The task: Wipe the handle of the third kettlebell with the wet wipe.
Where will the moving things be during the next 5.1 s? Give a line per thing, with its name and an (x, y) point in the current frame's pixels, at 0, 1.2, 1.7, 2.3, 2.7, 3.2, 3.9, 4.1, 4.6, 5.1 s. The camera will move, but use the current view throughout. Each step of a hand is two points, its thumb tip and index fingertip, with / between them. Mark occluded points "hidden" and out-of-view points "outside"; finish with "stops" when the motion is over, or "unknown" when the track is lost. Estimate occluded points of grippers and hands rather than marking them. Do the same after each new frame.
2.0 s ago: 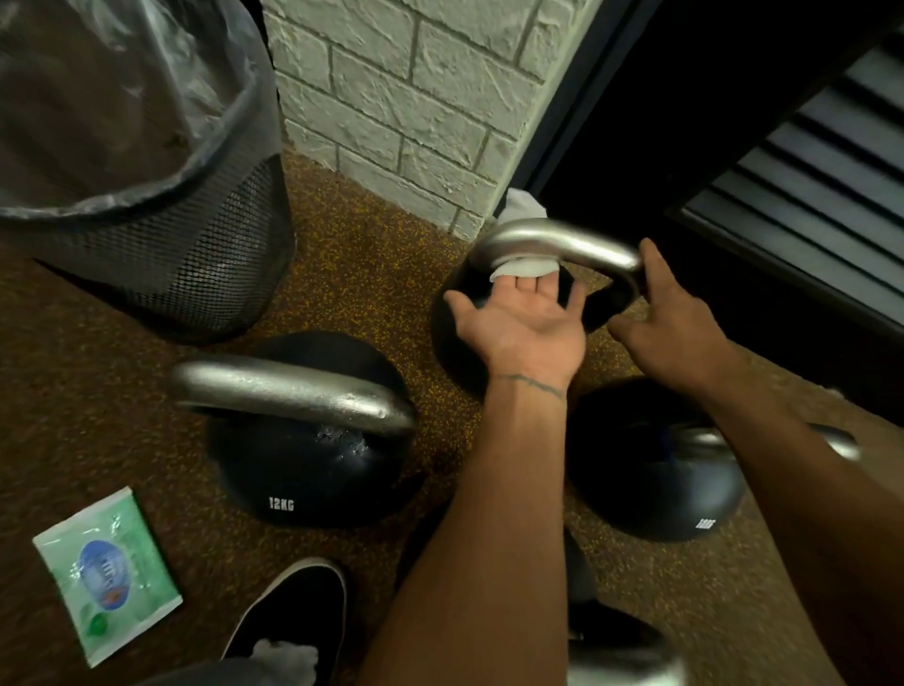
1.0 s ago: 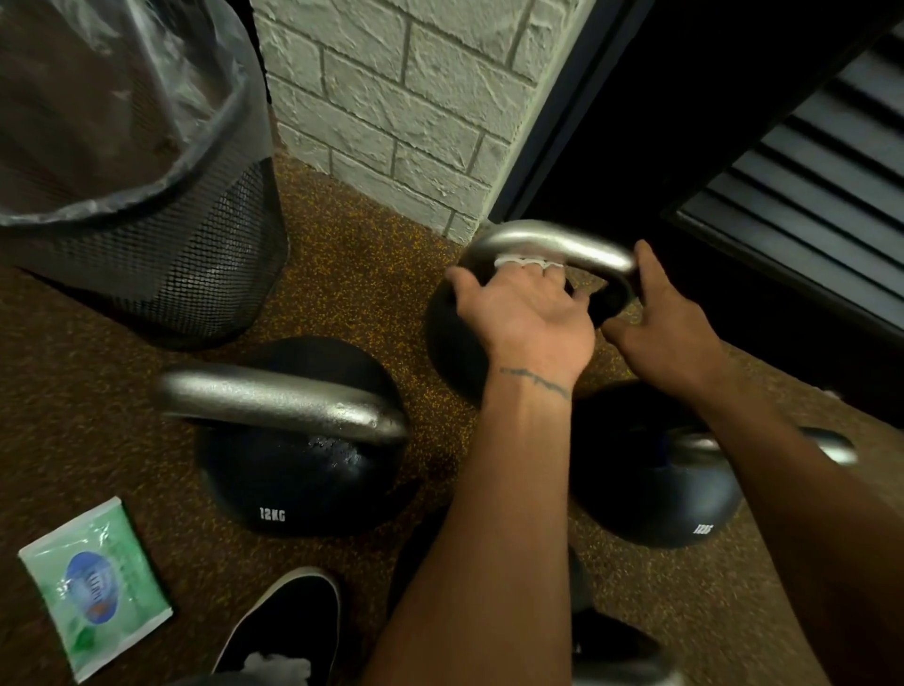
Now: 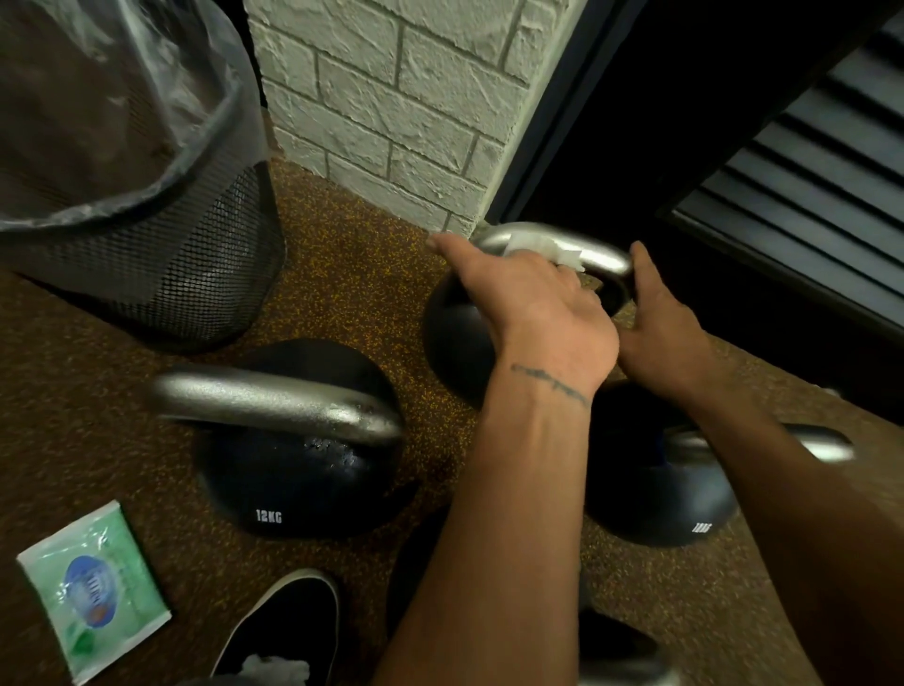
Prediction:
white wet wipe: (544, 250) (512, 244) (448, 242) (487, 222) (477, 241) (482, 265) (549, 221) (549, 269) (545, 233) (532, 226)
left hand: (453, 214)/(531, 256) (431, 226)/(491, 246) (459, 209)/(477, 223) (521, 109)/(504, 204) (496, 143)/(475, 208) (420, 247)/(460, 272) (438, 254)/(525, 252) (449, 244)/(539, 251) (433, 240)/(520, 246) (417, 247)/(510, 264)
right hand: (593, 320)/(642, 240) (593, 324)/(641, 238) (591, 327)/(640, 239) (599, 327)/(640, 240) (593, 326)/(638, 237) (593, 324)/(642, 237) (594, 326)/(642, 241) (592, 325)/(639, 241) (620, 132)/(574, 210) (549, 126)/(519, 221)

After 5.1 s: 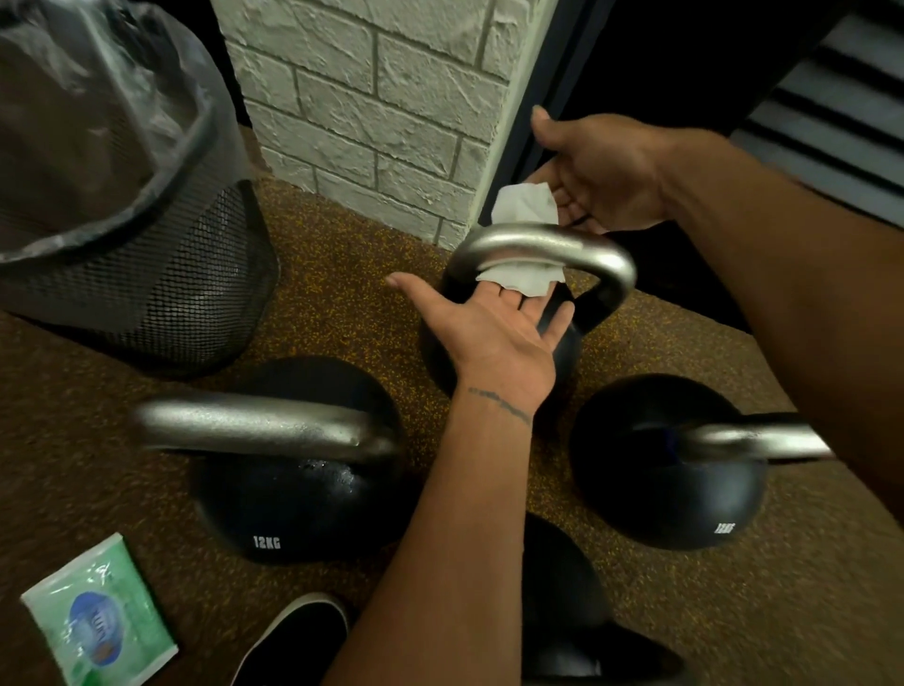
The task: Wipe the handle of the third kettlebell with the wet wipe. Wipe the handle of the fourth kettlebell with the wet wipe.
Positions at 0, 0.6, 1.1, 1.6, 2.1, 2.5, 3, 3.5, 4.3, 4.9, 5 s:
white wet wipe: (521, 223) (528, 232) (551, 249) (482, 254) (491, 246) (583, 253) (479, 248) (517, 237) (622, 318) (591, 415) (576, 443)
left hand: (401, 254)/(502, 265) (390, 229)/(440, 257) (496, 198)/(498, 218) (475, 288)/(470, 247) (475, 277)/(465, 236) (477, 280)/(461, 249) (422, 258)/(418, 187) (471, 249)/(467, 183) (516, 266)/(533, 186) (592, 380)/(570, 354) (580, 405)/(554, 363)
right hand: (530, 120)/(508, 221) (516, 293)/(509, 255) (565, 254)/(564, 222) (499, 271)/(480, 223) (516, 265)/(507, 220) (577, 276)/(583, 227) (440, 289)/(471, 206) (519, 262)/(535, 200) (607, 315)/(611, 322) (663, 393)/(579, 351) (598, 472)/(555, 385)

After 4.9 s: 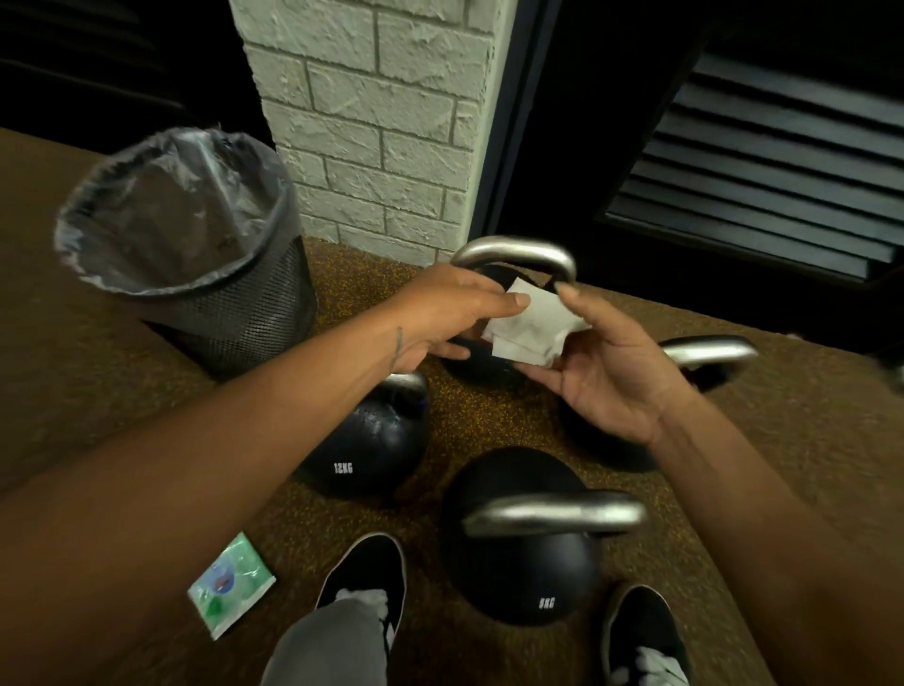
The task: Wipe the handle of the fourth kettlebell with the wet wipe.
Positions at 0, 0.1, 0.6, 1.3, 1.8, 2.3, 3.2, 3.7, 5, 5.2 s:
white wet wipe: (533, 324) (525, 338) (517, 379) (457, 448) (434, 460) (453, 409) (476, 418) (515, 419) (439, 423) (436, 395)
left hand: (528, 302)/(519, 296) (522, 314)/(510, 302) (494, 361)/(488, 354) (458, 471)/(462, 435) (457, 470)/(433, 422) (421, 361)/(434, 363) (396, 362)/(427, 339) (483, 430)/(492, 404) (428, 431)/(412, 389) (432, 407)/(432, 383)
right hand: (557, 295)/(524, 294) (531, 338)/(512, 312) (541, 381)/(522, 357) (477, 403)/(470, 405) (442, 400)/(436, 400) (485, 368)/(469, 345) (528, 360)/(523, 370) (518, 364)/(508, 351) (463, 404)/(482, 377) (445, 383)/(436, 392)

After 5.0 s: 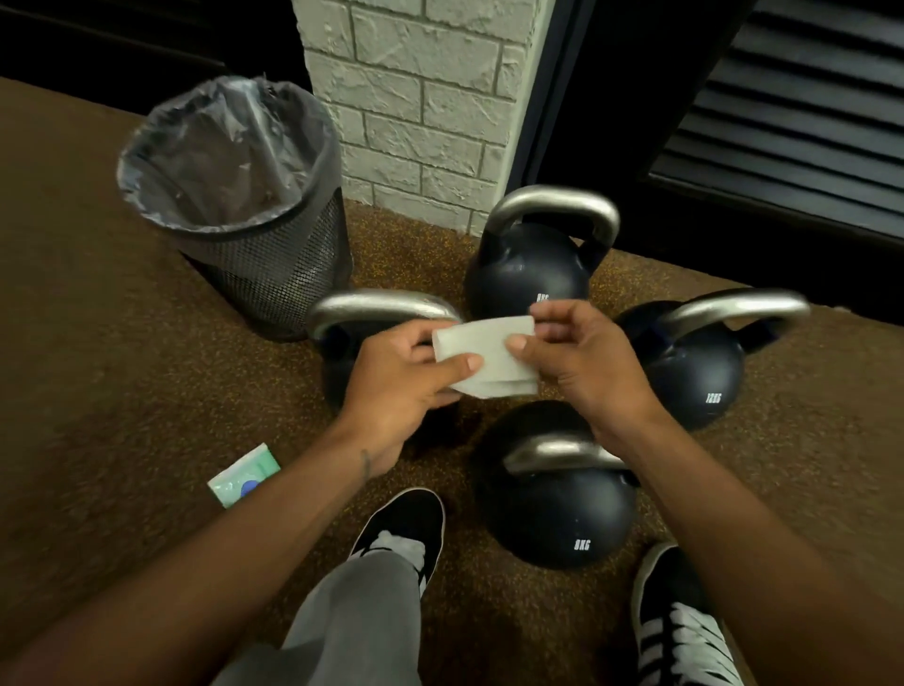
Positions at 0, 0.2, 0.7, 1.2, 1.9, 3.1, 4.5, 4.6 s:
white wet wipe: (486, 356) (485, 326) (517, 296) (457, 329) (461, 321) (449, 317) (452, 316) (439, 284)
left hand: (476, 361)/(460, 323) (481, 337)/(481, 315) (415, 357)/(413, 298) (418, 354)/(411, 296) (420, 353)/(411, 296) (425, 354)/(412, 295) (429, 365)/(416, 298) (423, 365)/(416, 297)
right hand: (510, 338)/(528, 315) (496, 311)/(485, 323) (533, 295)/(526, 274) (432, 374)/(470, 320) (470, 313)/(448, 312) (450, 319)/(442, 311) (455, 315)/(449, 301) (462, 278)/(452, 277)

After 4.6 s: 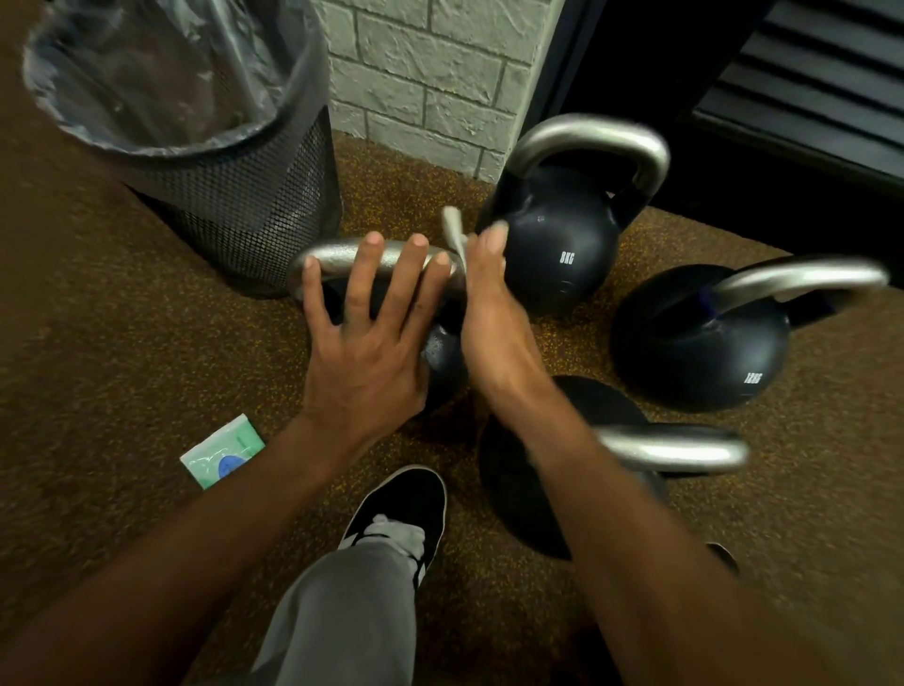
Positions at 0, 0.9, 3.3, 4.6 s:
white wet wipe: (455, 236) (468, 296) (424, 229) (456, 259)
left hand: (430, 337)/(425, 252) (437, 316)/(431, 249) (376, 326)/(346, 247) (427, 322)/(389, 236)
right hand: (490, 229)/(468, 228) (544, 239)/(448, 277) (423, 255)/(448, 213) (499, 245)/(441, 262)

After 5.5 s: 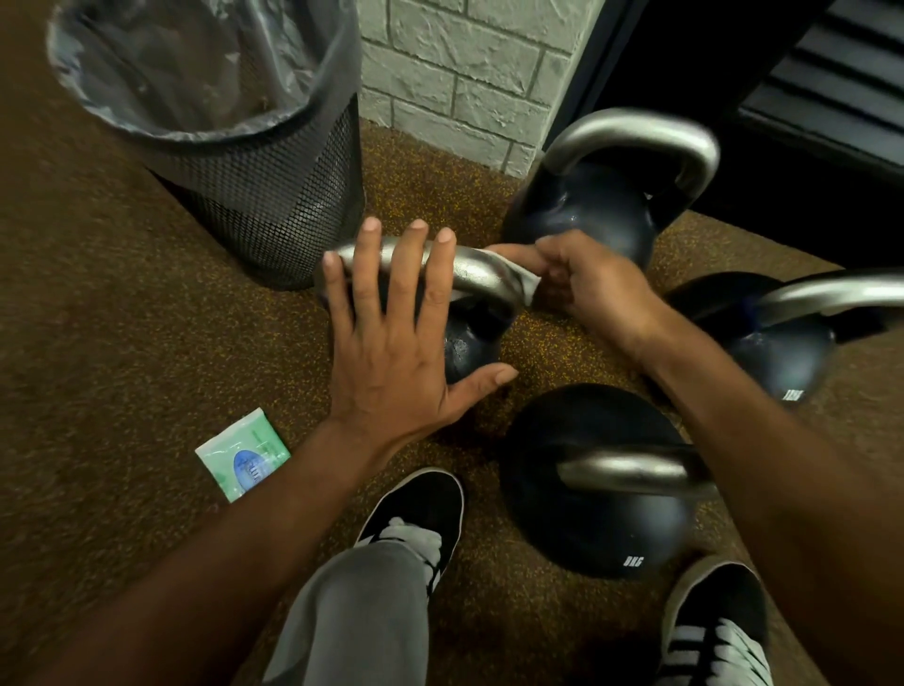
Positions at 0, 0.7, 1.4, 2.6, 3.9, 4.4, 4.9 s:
white wet wipe: (520, 279) (471, 246) (505, 258) (468, 237) (480, 297) (477, 297) (466, 294)
left hand: (507, 351)/(430, 234) (494, 344)/(428, 238) (472, 316)/(427, 235) (492, 337)/(427, 240) (476, 333)/(431, 239) (464, 321)/(430, 238) (412, 361)/(425, 331)
right hand: (525, 265)/(525, 274) (513, 267)/(487, 229) (479, 334)/(499, 265) (493, 269)/(471, 235) (558, 262)/(442, 280) (594, 284)/(456, 277) (597, 275)/(451, 287)

